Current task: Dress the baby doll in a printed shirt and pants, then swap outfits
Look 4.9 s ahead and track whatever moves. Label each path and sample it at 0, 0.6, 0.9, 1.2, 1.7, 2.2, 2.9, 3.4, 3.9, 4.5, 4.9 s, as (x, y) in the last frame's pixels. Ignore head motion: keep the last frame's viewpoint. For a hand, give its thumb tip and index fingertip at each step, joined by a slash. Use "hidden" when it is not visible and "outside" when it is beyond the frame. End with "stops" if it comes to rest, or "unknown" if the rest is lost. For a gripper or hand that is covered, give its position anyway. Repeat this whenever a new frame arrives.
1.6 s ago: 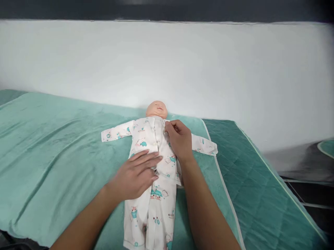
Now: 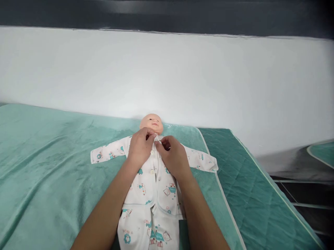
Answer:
left hand: (154, 135)/(155, 137) (153, 134)/(154, 137) (153, 133)/(154, 136) (152, 134)/(153, 136) (153, 136)/(155, 136) (153, 137)/(152, 137) (150, 139)/(154, 138) (150, 138)/(156, 137) (148, 138)/(156, 138) (146, 137)/(152, 138) (148, 140)/(150, 144)
right hand: (157, 142)/(161, 144) (159, 137)/(161, 144) (158, 134)/(154, 137) (157, 136)/(153, 137) (154, 140)/(154, 139) (159, 137)/(159, 143) (162, 133)/(160, 145) (161, 134)/(157, 143) (160, 134)/(159, 147) (162, 133)/(161, 142) (159, 145)/(172, 156)

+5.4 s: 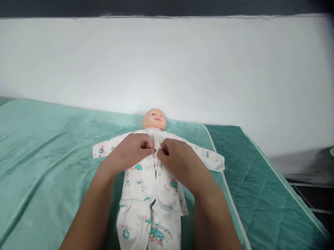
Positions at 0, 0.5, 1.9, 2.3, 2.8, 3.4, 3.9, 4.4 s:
left hand: (154, 149)/(151, 154) (159, 146)/(155, 148) stops
right hand: (163, 151)/(169, 157) (161, 144)/(164, 151) (157, 144)/(160, 151) (158, 144)/(159, 149) (157, 145)/(157, 149) (156, 146)/(157, 149) (158, 149)/(158, 152) (161, 149)/(159, 152)

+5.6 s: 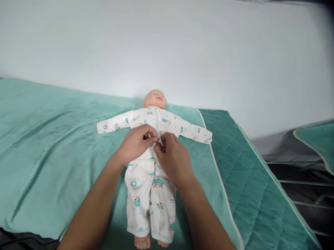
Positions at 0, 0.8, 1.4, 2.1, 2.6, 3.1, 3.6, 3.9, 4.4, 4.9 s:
left hand: (156, 139)/(156, 140) (161, 139)/(158, 140) (162, 140)/(158, 142) (161, 140)/(156, 141) (162, 141)/(157, 141) (156, 141)/(157, 139) (157, 142)/(158, 136) (156, 147)/(156, 143) (146, 128)/(146, 127) (131, 124)/(136, 117)
right hand: (160, 143)/(162, 145) (164, 139)/(169, 151) (161, 138)/(162, 152) (163, 136)/(163, 142) (162, 137)/(163, 140) (162, 138)/(164, 139) (160, 139)/(162, 139) (161, 139)/(162, 139) (176, 133)/(175, 132) (164, 139)/(160, 125)

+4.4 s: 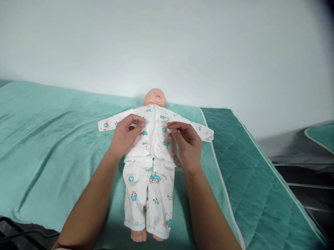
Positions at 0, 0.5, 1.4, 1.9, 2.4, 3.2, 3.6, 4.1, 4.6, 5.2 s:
white printed baby pants: (149, 195) (149, 195) (149, 195) (149, 195) (149, 195) (147, 184) (147, 192) stops
left hand: (143, 125)/(144, 124) (130, 122)/(135, 116) (100, 128)/(102, 116) (95, 127)/(98, 116) (96, 135)/(94, 127) (96, 145)/(94, 137) (95, 144)/(95, 138) (95, 145)/(95, 138) (95, 144)/(96, 138) (93, 168)/(100, 157)
right hand: (173, 129)/(172, 128) (161, 136)/(158, 122) (201, 148)/(213, 137) (202, 143)/(206, 132) (205, 147)/(212, 138) (145, 226)/(141, 227) (142, 246)/(136, 249) (160, 247)/outside outside outside

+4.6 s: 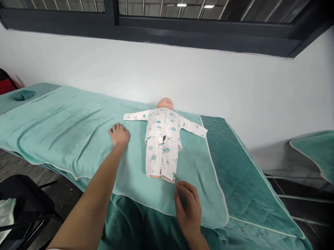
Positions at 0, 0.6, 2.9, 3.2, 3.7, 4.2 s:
cream baby outfit bundle: (6, 216) (6, 216) hidden hidden hidden (174, 157)
left hand: (124, 129)/(124, 126) (124, 143)/(128, 137) unknown
right hand: (177, 194)/(174, 187) (119, 220)/(117, 212) (119, 228)/(116, 215) (125, 233)/(116, 222) (122, 241)/(117, 236) (171, 187)/(181, 152)

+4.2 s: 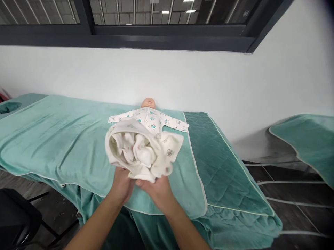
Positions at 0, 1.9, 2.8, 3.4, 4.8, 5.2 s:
cream baby outfit bundle: (141, 151) (199, 152) stops
left hand: (143, 161)/(142, 147) (138, 213)/(144, 219) (147, 109)/(150, 107) stops
right hand: (135, 178)/(149, 146) (178, 161)/(182, 150) (153, 109)/(150, 107) (152, 109)/(148, 107) (149, 110)/(147, 106) (149, 110)/(147, 105)

